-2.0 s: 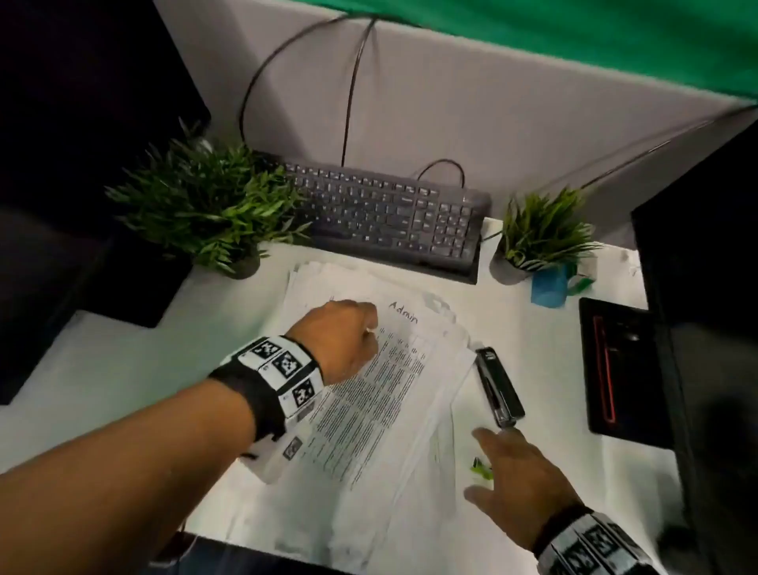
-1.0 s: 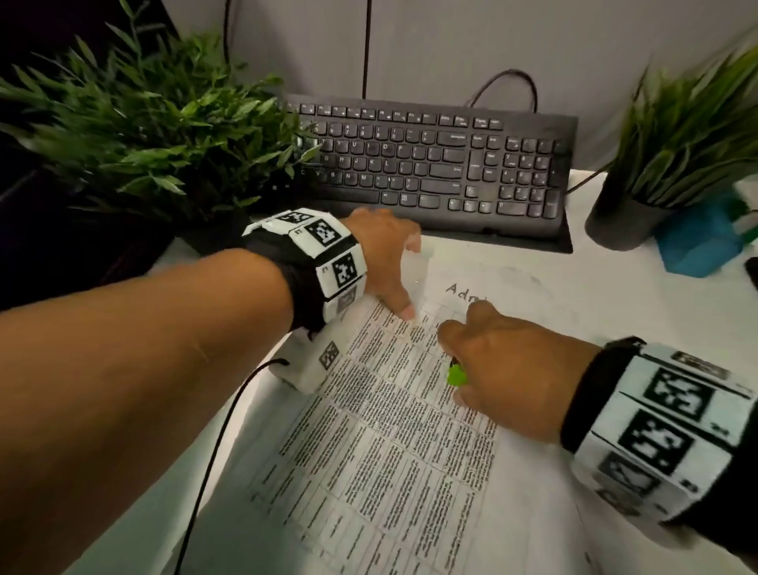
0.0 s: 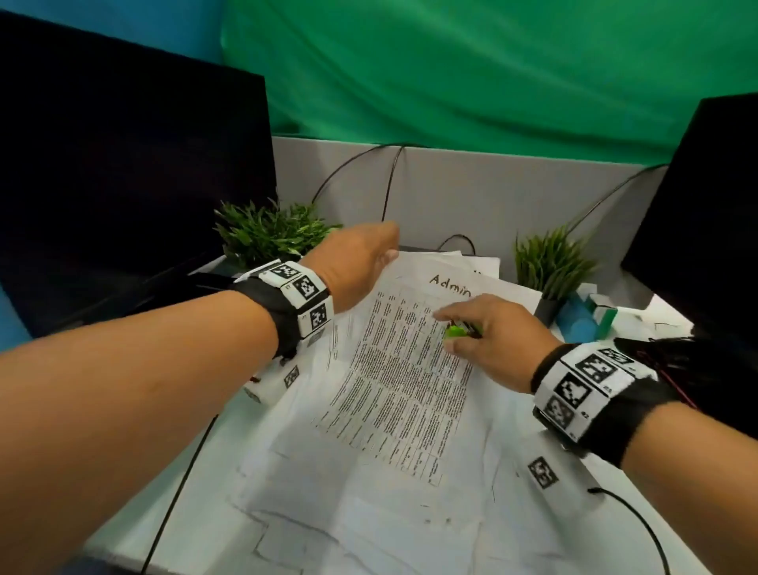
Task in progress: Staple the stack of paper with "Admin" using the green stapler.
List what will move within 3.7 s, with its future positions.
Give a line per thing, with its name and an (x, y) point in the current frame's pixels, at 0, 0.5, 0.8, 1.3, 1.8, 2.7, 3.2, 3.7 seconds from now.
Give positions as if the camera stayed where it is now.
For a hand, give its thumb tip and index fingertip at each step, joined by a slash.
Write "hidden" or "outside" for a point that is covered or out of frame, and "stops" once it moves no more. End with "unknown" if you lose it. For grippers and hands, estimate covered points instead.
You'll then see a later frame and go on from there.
paper stack labeled Admin: (403, 379) (417, 371) (425, 356) (411, 276) (443, 400) (427, 376) (422, 369) (422, 371)
green staple remover: (458, 331) (502, 295) (504, 317) (504, 169) (404, 397) (385, 399) (381, 403) (415, 383)
left hand: (391, 247)/(385, 250) (394, 241)/(388, 243) (384, 227)/(373, 228) (317, 281)/(317, 280) (362, 399)/(371, 389) (369, 403)/(373, 391) (369, 405)/(375, 392) (367, 400)/(368, 389)
right hand: (442, 341)/(432, 309) (477, 317)/(491, 292) (488, 335)/(483, 305) (463, 190)/(481, 154) (394, 426)/(389, 387) (368, 418)/(377, 383) (363, 419)/(378, 389) (391, 404)/(411, 381)

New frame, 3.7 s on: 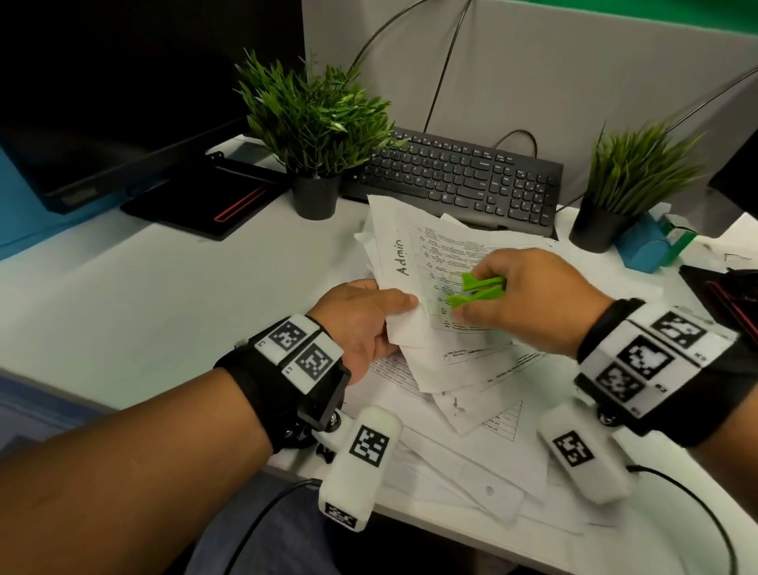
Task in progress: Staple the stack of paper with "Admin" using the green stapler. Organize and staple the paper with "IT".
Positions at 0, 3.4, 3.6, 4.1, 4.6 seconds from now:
paper stack labeled Admin: (486, 279) (478, 288) (478, 288) (476, 288) (497, 207)
green staple remover: (478, 290) hidden (508, 351) (513, 349) (646, 281)

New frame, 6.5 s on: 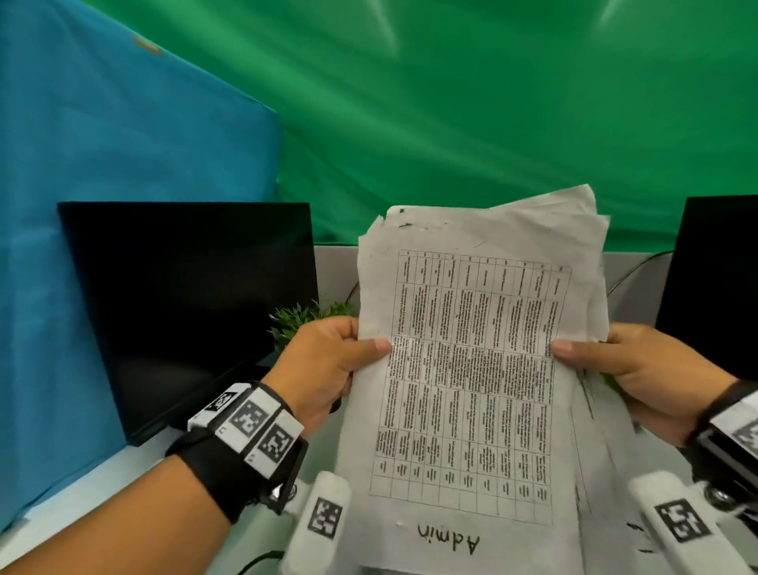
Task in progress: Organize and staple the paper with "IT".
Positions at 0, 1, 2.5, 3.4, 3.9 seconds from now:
paper stack labeled Admin: (474, 373) (491, 445) (489, 498) (483, 506) (482, 513)
green staple remover: (614, 382) (581, 333) (424, 505) (471, 540) (501, 561)
left hand: (385, 345)/(387, 343) (379, 445)/(373, 445) (396, 499)/(409, 494) (412, 498)/(403, 494) (420, 499)/(408, 495)
right hand: (558, 354)/(538, 347) (536, 349)/(543, 303) (403, 522)/(423, 518) (416, 493)/(425, 504) (426, 487)/(432, 504)

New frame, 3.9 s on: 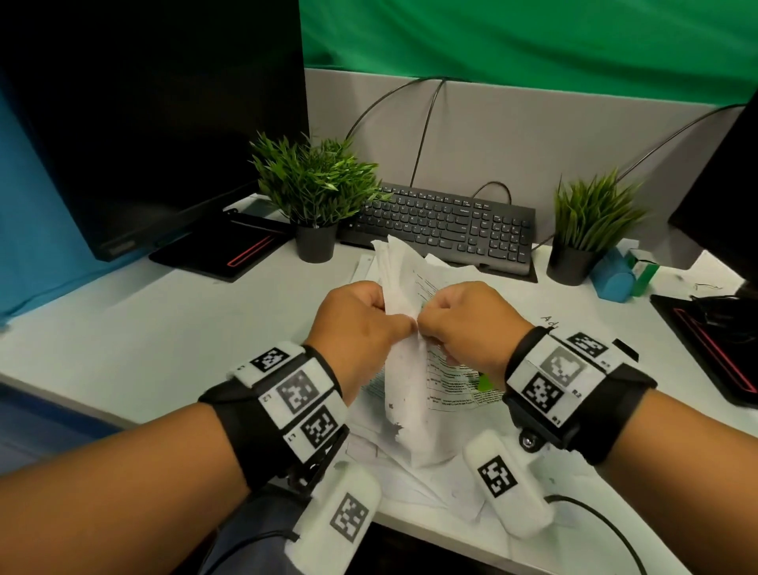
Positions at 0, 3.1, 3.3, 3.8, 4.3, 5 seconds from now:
paper stack labeled Admin: (468, 350) (456, 353) (456, 353) (456, 347) (442, 315) (488, 224)
green staple remover: (484, 382) hidden (491, 367) (492, 375) (536, 379) hidden

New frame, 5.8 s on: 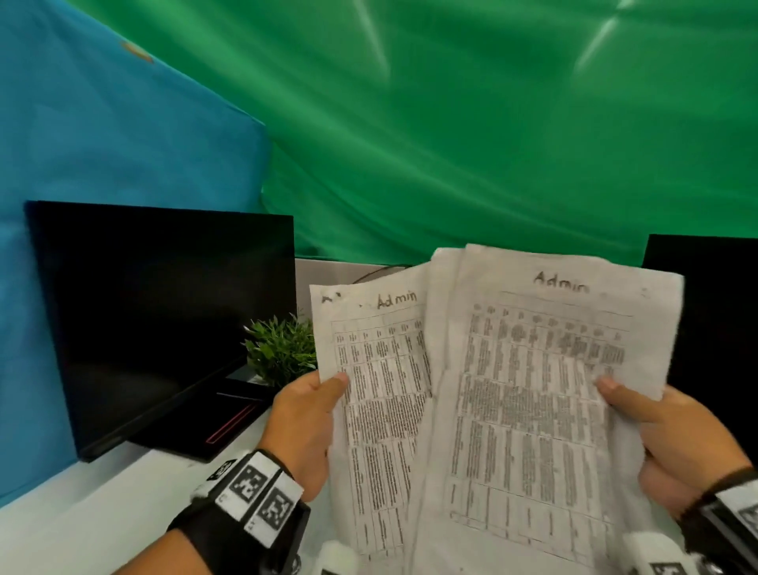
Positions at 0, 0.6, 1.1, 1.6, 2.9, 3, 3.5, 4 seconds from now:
paper stack labeled Admin: (509, 409) (480, 423) (455, 421) (433, 402) (410, 458) (412, 449) (414, 442) (437, 412)
left hand: (346, 379)/(361, 377) (352, 376)/(368, 369) (354, 347)/(372, 371) (372, 400)/(363, 369) (341, 462)/(332, 427) (342, 452)/(335, 424) (338, 454)/(334, 424) (367, 393)/(367, 388)
right hand: (597, 383)/(582, 368) (563, 385)/(550, 376) (511, 378)/(504, 358) (470, 429)/(472, 391) (511, 456)/(508, 430) (511, 450)/(509, 425) (506, 454)/(510, 423) (479, 397)/(484, 342)

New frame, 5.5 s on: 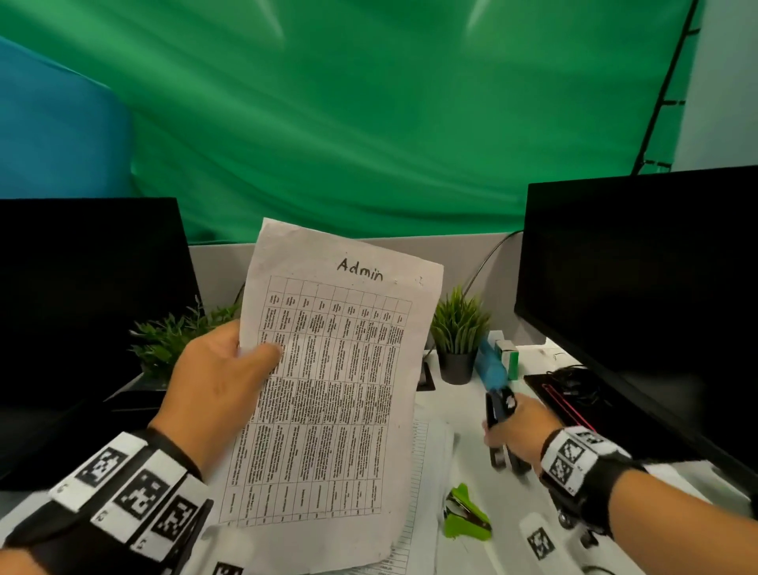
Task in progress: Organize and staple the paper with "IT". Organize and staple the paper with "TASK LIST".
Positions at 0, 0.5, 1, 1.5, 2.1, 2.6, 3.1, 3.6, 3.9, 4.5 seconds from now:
paper stack labeled Admin: (326, 397) (339, 399) (354, 413) (256, 432) (138, 548) outside (170, 563) (171, 571) stops
green staple remover: (465, 513) (465, 513) (465, 513) (465, 513) (465, 513) (465, 513) (465, 513) (465, 513) (465, 513) (508, 445)
black stapler: (506, 429) (501, 216) (482, 254) (517, 424) (500, 459) stops
paper stack labeled IT: (420, 486) (420, 486) (420, 486) (420, 486) (353, 534) (392, 508) stops
left hand: (276, 344)/(291, 335) (298, 342)/(316, 333) (318, 353)/(350, 342) (182, 399)/(193, 392) (81, 507)/(97, 501) (79, 555)/(101, 544) (125, 490)/(109, 493) outside/(173, 539) (246, 492)/(245, 477) (352, 514)/(324, 499)
right hand: (483, 439)/(490, 416) (476, 168)/(486, 189) (450, 211)/(453, 237) (498, 416)/(511, 406) outside/(313, 523) outside/(363, 541) outside/(364, 560) outside/(356, 543) (440, 497)/(426, 449) (496, 435)/(494, 434)

